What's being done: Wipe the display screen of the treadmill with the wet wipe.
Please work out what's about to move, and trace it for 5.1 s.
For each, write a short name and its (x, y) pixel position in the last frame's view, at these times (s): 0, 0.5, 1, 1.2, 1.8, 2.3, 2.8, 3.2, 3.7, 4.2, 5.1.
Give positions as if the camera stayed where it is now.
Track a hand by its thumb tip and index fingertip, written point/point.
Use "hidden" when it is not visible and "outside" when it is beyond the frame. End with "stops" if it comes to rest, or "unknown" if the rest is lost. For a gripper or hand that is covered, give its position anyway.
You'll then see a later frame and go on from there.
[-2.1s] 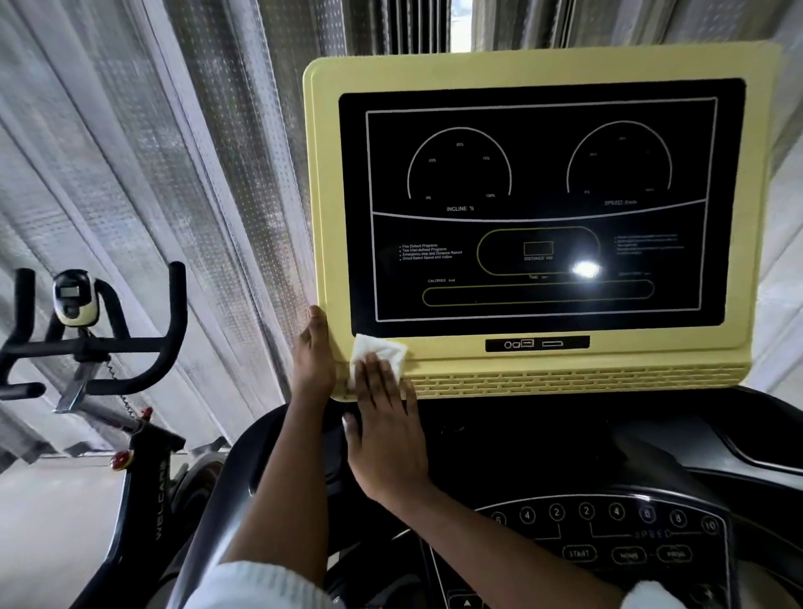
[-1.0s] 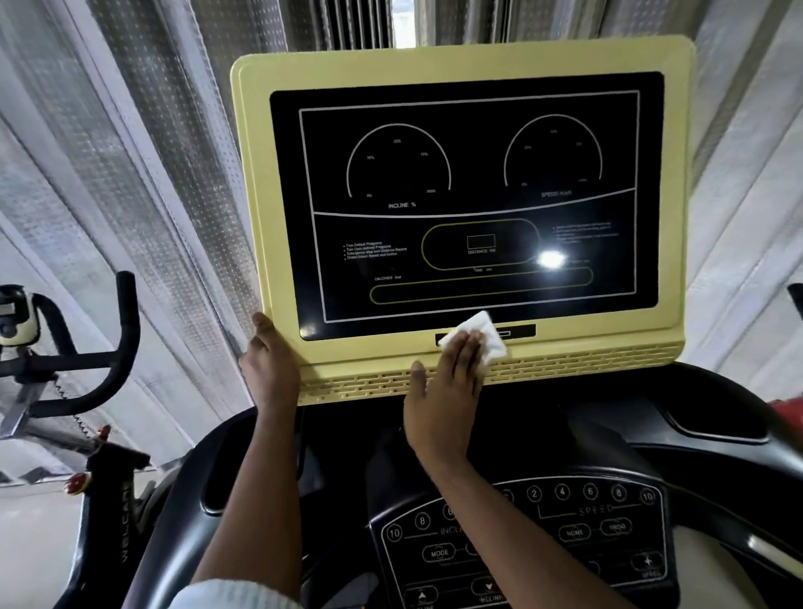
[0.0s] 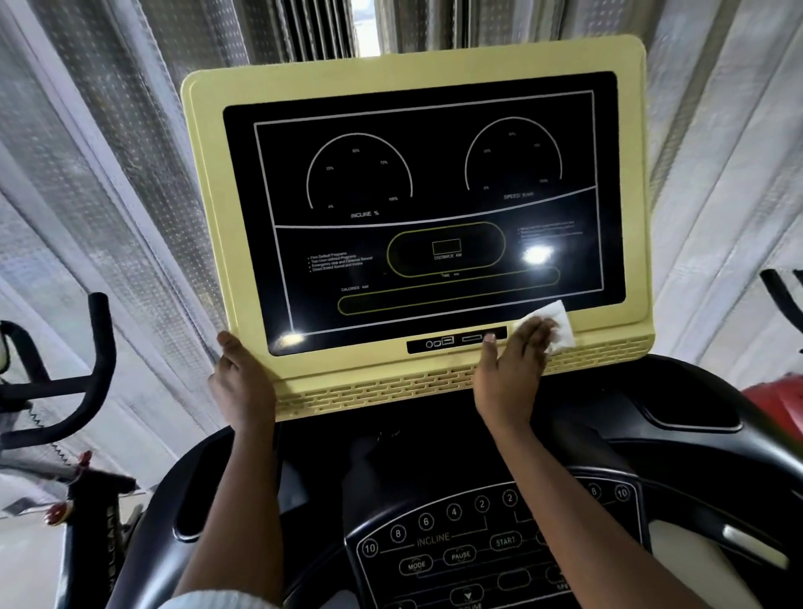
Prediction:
white wet wipe: (547, 325) (576, 318) (621, 306) (628, 295) (651, 298) (652, 256) (655, 233) (657, 261) (654, 221) (649, 193) (644, 150)
left hand: (220, 334)/(246, 353) (218, 334)/(241, 352) (207, 301)/(228, 313) (210, 229)/(225, 254) (213, 239)/(225, 263) (250, 231)/(223, 218) (477, 78)/(452, 39) (478, 80)/(450, 40) (482, 74)/(444, 41) stops
right hand: (494, 335)/(542, 319) (523, 323)/(571, 313) (569, 303)/(617, 300) (575, 297)/(619, 291) (601, 286)/(641, 287) (594, 263)/(641, 251) (602, 248)/(640, 233) (608, 273)/(648, 261) (603, 237)/(640, 221) (600, 219)/(637, 199) (589, 182)/(629, 156)

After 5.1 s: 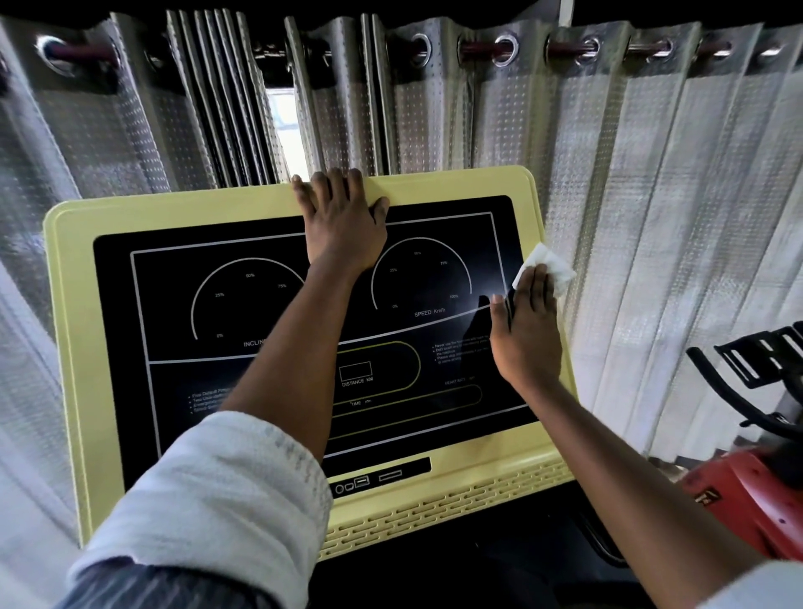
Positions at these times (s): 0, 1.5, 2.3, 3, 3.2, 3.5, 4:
white wet wipe: (545, 266) (519, 167) hidden hidden hidden hidden hidden
left hand: (382, 200)/(346, 173) (381, 200)/(349, 172) (382, 198)/(350, 173) (382, 199)/(350, 173) (382, 198)/(352, 172) (381, 198)/(350, 173) (284, 200)/(270, 176)
right hand: (498, 297)/(534, 270) (468, 202)/(503, 170) (425, 168)/(442, 180) (470, 147)/(490, 178) (455, 145)/(471, 183) (424, 152)/(439, 183) (356, 156)/(374, 181)

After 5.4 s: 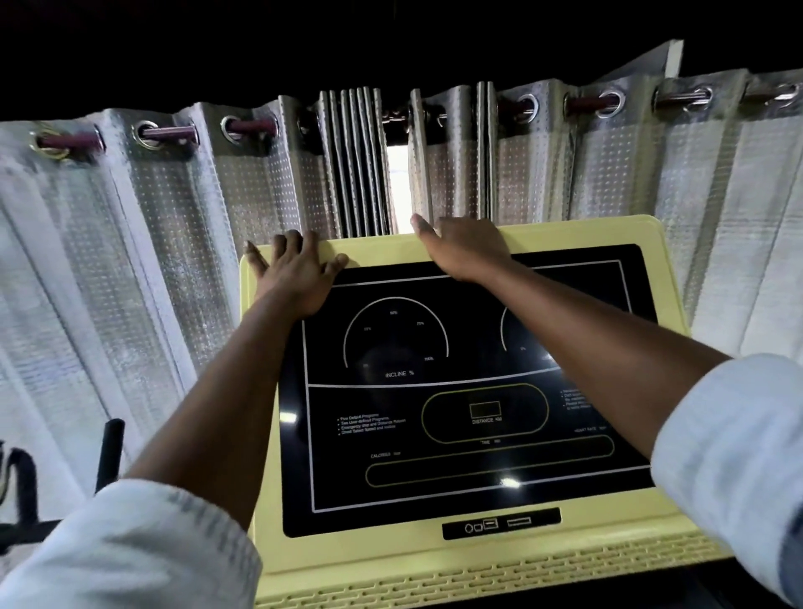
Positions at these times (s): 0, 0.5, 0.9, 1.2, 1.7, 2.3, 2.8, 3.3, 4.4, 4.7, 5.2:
left hand: (343, 255)/(312, 238) (328, 255)/(301, 237) (297, 270)/(276, 245) (291, 269)/(274, 245) (292, 236)/(303, 236) (268, 244)/(287, 243) (268, 246)/(276, 265) (241, 285)/(261, 309) (242, 363)/(246, 359) (247, 339)/(245, 336) (252, 404)/(244, 396)
right hand: (406, 228)/(440, 242) (381, 236)/(419, 239) (337, 234)/(380, 247) (312, 238)/(351, 250) (294, 212)/(303, 225) (370, 221)/(395, 260) (370, 220)/(395, 256) (371, 222)/(398, 254) (379, 224)/(397, 255) (333, 227)/(349, 253) (337, 239)/(354, 243)

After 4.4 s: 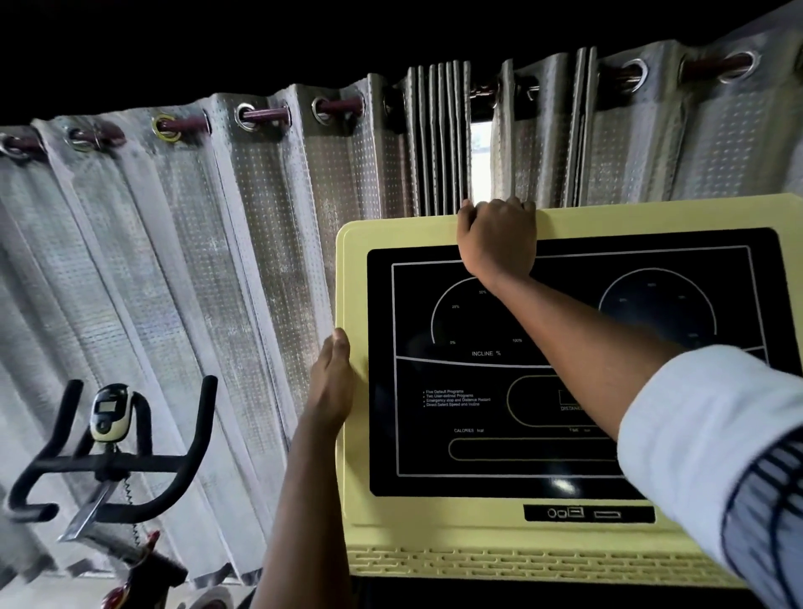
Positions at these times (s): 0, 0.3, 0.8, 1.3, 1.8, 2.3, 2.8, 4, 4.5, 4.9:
white wet wipe: hidden hidden hidden hidden hidden hidden hidden (358, 507) (374, 602) (375, 583)
left hand: (337, 330)/(337, 327) (344, 308)/(338, 305) (347, 368)/(335, 361) (352, 415)/(341, 409) (354, 420)/(341, 411) (350, 407)/(337, 399) (347, 452)/(332, 430) (338, 490)/(336, 488) (364, 445)/(362, 441) (365, 443)/(364, 447)
right hand: (472, 199)/(486, 232) (426, 203)/(437, 229) (429, 214)/(442, 219) (402, 233)/(427, 213) (402, 238)/(429, 209) (403, 237)/(428, 209) (404, 238)/(429, 210) (360, 475)/(360, 484) outside/(390, 602) (433, 564)/(416, 538)

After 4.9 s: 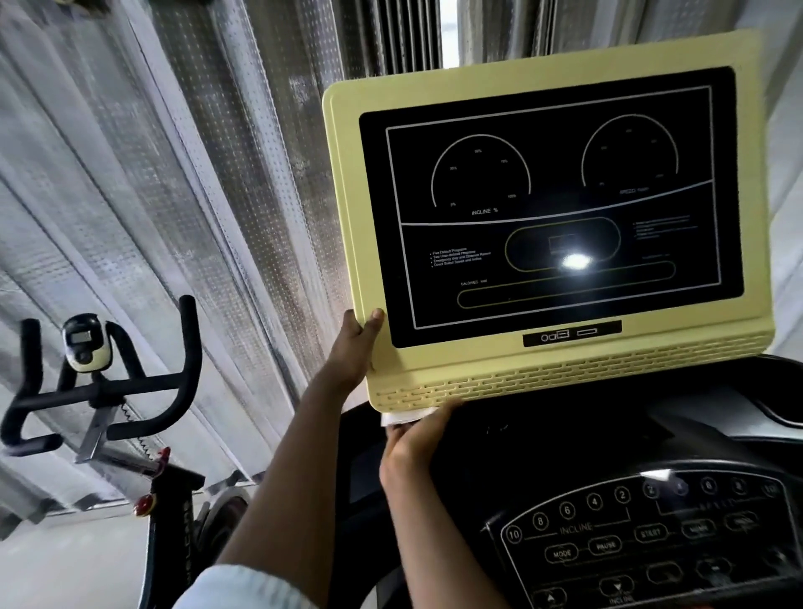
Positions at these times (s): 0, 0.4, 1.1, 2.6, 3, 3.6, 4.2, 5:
white wet wipe: (406, 416) (433, 410) (475, 401) hidden hidden hidden (760, 304) hidden
left hand: (383, 306)/(377, 316) (378, 312)/(376, 318) (375, 310)/(378, 315) (518, 235)/(499, 223) (634, 95)/(611, 42) (642, 94)/(612, 41) (663, 80)/(611, 46) (658, 79)/(614, 43)
right hand: (454, 390)/(432, 382) (488, 382)/(467, 368) (533, 360)/(515, 380) unknown

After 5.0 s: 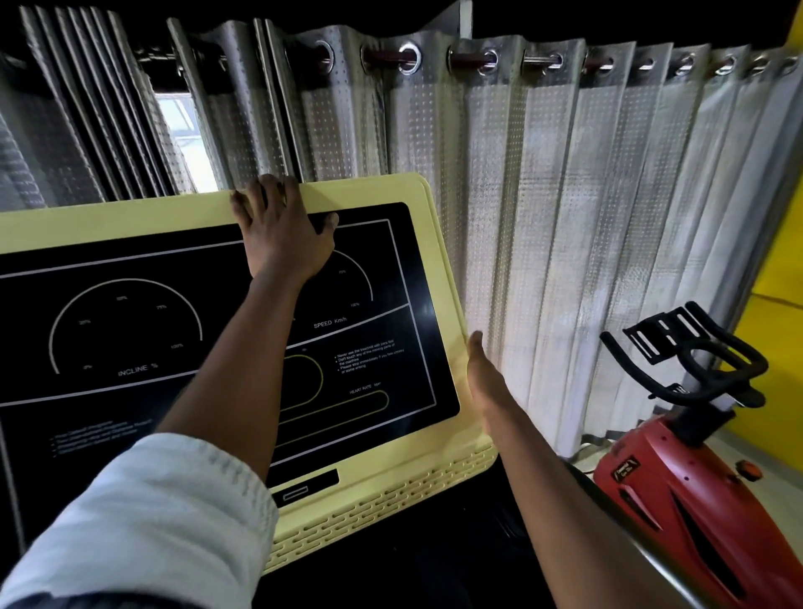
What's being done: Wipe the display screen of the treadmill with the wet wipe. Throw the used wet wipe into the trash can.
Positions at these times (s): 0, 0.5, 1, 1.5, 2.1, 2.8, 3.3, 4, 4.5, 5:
white wet wipe: hidden hidden hidden hidden (422, 175) (536, 358) outside hidden hidden hidden
left hand: (331, 215)/(285, 180) (331, 213)/(285, 178) (331, 214)/(283, 177) (330, 213)/(284, 176) (332, 211)/(286, 174) (526, 374)/(507, 378) outside unknown
right hand: (474, 334)/(468, 348) (462, 281)/(456, 295) (441, 242)/(442, 266) (423, 199)/(426, 224) (426, 184)/(419, 173) (534, 362)/(535, 364) outside unknown

